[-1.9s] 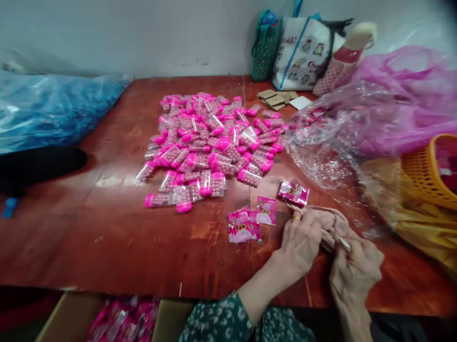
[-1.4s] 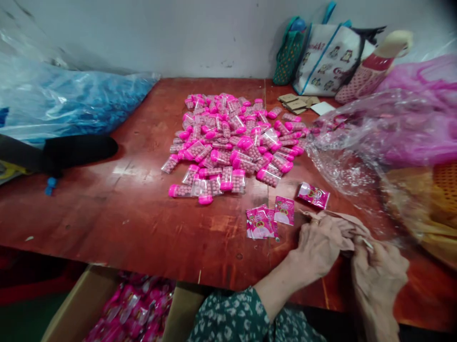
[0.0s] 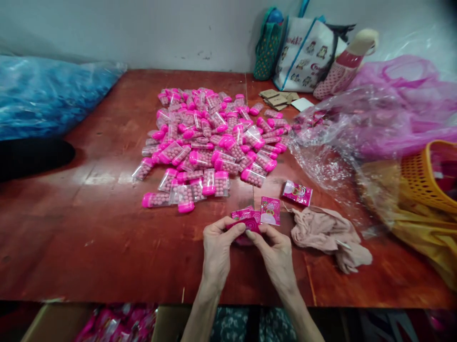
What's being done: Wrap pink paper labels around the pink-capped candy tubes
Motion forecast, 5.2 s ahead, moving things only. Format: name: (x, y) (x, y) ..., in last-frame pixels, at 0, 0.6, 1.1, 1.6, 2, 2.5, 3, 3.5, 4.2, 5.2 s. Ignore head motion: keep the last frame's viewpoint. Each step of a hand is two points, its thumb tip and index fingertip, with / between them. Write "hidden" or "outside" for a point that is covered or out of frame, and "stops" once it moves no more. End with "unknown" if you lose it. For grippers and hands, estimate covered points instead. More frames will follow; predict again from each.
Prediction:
pink printed label sleeve: (245, 221) (255, 222) (248, 225) (237, 231) (238, 228) (237, 227) (236, 230) (232, 234) (203, 226) (201, 217)
pink-capped candy tube: (222, 183) (222, 183) (222, 183) (222, 183) (222, 183) (222, 183) (222, 183) (222, 183) (218, 181) (224, 236)
left hand: (245, 224)/(243, 229) (239, 216)/(242, 208) (249, 221)/(250, 217) (240, 224)/(237, 228) (234, 220)/(232, 213) (234, 222)/(231, 219) (232, 221)/(227, 224) (225, 224)/(222, 224) (196, 213)/(191, 214) (198, 206)/(197, 207)
right hand: (249, 232)/(248, 230) (266, 223)/(264, 228) (256, 229)/(253, 236) (242, 237)/(244, 253) (244, 234)/(242, 227) (247, 232)/(245, 249) (247, 230)/(240, 234) (236, 231)/(236, 243) (216, 189)/(222, 181) (224, 241)/(218, 234)

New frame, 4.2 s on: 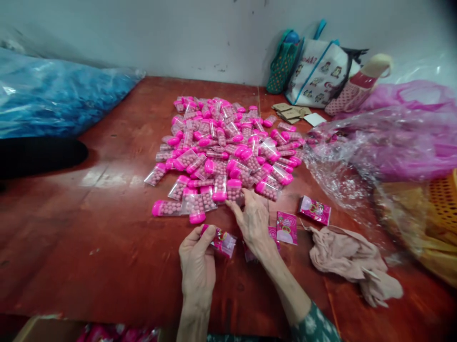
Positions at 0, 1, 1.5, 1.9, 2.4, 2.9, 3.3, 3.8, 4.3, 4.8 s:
pink printed label sleeve: (221, 241) (219, 230) (216, 227) (221, 217) (224, 216) (230, 220) (229, 220) (234, 222) (241, 215) (243, 215)
pink-capped candy tube: (233, 192) (242, 253) (244, 246) (240, 242) (244, 243) (250, 245) (249, 249) (246, 253) (250, 242) (248, 243)
left hand: (215, 227)/(209, 226) (217, 219)/(215, 219) (214, 217)/(216, 215) (226, 218)/(229, 217) (232, 224)/(237, 223) (245, 230)/(248, 226) (244, 231)/(249, 228) (244, 237)/(251, 234) (249, 230)/(254, 235) (244, 228)/(249, 238)
right hand: (233, 200)/(238, 192) (246, 260)/(238, 252) (245, 255)/(240, 241) (244, 258)/(241, 239) (249, 256)/(245, 237) (254, 254)/(245, 242) (250, 253)/(243, 240) (249, 267)/(245, 244) (252, 247)/(244, 243) (253, 245)/(244, 240)

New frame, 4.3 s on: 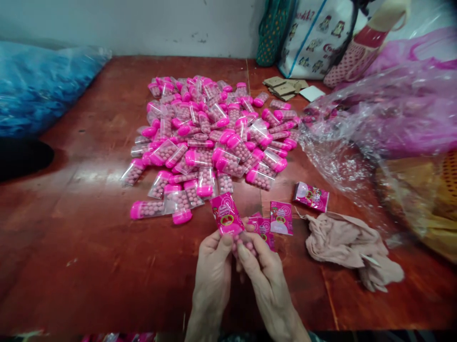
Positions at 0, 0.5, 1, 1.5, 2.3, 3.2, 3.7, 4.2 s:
pink printed label sleeve: (226, 214) (228, 214) (229, 211) (229, 216) (233, 210) (266, 227) (267, 234) (261, 220)
pink-capped candy tube: (239, 240) (238, 241) (238, 237) (240, 244) (239, 237) (248, 255) (253, 259) (250, 253)
left hand: (235, 230)/(241, 235) (229, 229)/(236, 238) (236, 229)/(239, 228) (239, 235)/(241, 235) (241, 239)/(241, 230) (254, 255)/(235, 226) (261, 267)/(244, 238) (252, 252)/(234, 227)
right hand: (241, 248)/(232, 243) (241, 245)/(233, 239) (241, 243)/(233, 238) (243, 250)/(235, 244) (244, 249)/(233, 249) (255, 244)/(248, 239) (249, 242)/(251, 257) (260, 240)/(248, 257)

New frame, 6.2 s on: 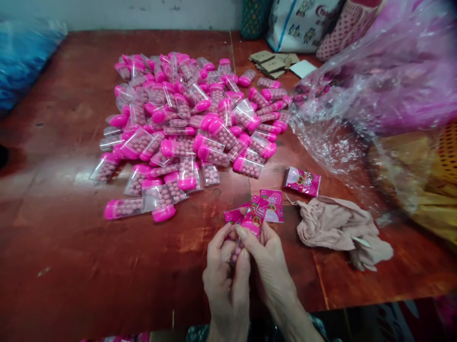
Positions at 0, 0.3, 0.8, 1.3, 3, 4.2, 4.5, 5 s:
pink printed label sleeve: (255, 216) (242, 205) (221, 219) (216, 237) (217, 222) (219, 218) (233, 222) (231, 220)
pink-capped candy tube: (243, 241) (235, 232) (244, 255) (242, 273) (232, 252) (221, 255) (232, 258) (233, 257)
right hand: (240, 227)/(243, 226) (236, 233)/(229, 225) (241, 267)/(230, 271) (238, 288)/(225, 265) (235, 256)/(231, 277) (244, 258)/(225, 249) (256, 252)/(236, 259) (250, 253)/(241, 264)

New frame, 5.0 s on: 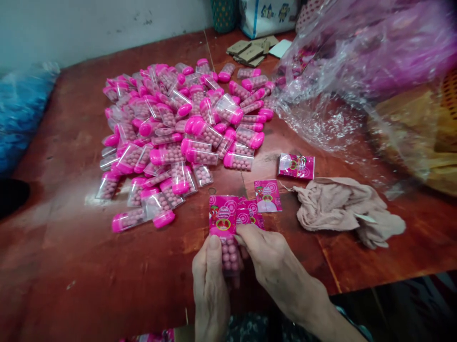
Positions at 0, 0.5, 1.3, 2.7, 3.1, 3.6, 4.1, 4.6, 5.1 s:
pink printed label sleeve: (223, 217) (222, 212) (233, 203) (228, 200) (226, 200) (229, 199) (242, 203) (239, 215) (243, 216)
pink-capped candy tube: (228, 252) (234, 241) (237, 233) (229, 228) (229, 227) (228, 226) (242, 235) (244, 243) (251, 243)
left hand: (220, 233)/(231, 258) (226, 231)/(239, 238) (242, 234)/(241, 229) (235, 239)/(224, 218) (236, 238)/(226, 216) (232, 237)/(224, 219) (236, 237)/(237, 226) (235, 239)/(235, 232) (232, 238)/(243, 228)
right hand: (246, 245)/(237, 257) (233, 220)/(232, 236) (250, 220)/(245, 214) (245, 229)/(232, 223) (244, 227)/(232, 232) (237, 224)/(229, 230) (247, 213)/(244, 210) (242, 243)/(237, 237) (248, 240)/(248, 253)

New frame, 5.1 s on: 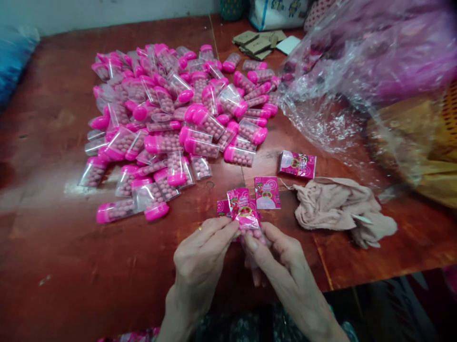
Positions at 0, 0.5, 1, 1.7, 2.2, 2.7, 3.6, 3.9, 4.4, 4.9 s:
pink printed label sleeve: (244, 211) (249, 202) (252, 200) (250, 203) (257, 195) (252, 198) (246, 238) (217, 255) (208, 276) (214, 251)
pink-capped candy tube: (251, 239) (253, 230) (256, 227) (255, 230) (257, 225) (252, 223) (250, 274) (240, 297) (233, 323) (225, 301)
left hand: (232, 234)/(245, 223) (237, 230)/(243, 216) (244, 225)/(246, 230) (247, 236)/(252, 232) (247, 214)/(252, 221) (238, 211)/(243, 222) (238, 269)/(247, 247) (208, 260)/(242, 248) (217, 280)/(241, 266) (219, 286)/(217, 250)
right hand: (250, 236)/(248, 250) (252, 228)/(250, 245) (253, 223)/(249, 237) (258, 226)/(249, 230) (263, 222)/(253, 235) (256, 223)/(250, 230) (253, 288)/(250, 258) (223, 307)/(223, 279) (217, 337)/(215, 288) (237, 291)/(226, 305)

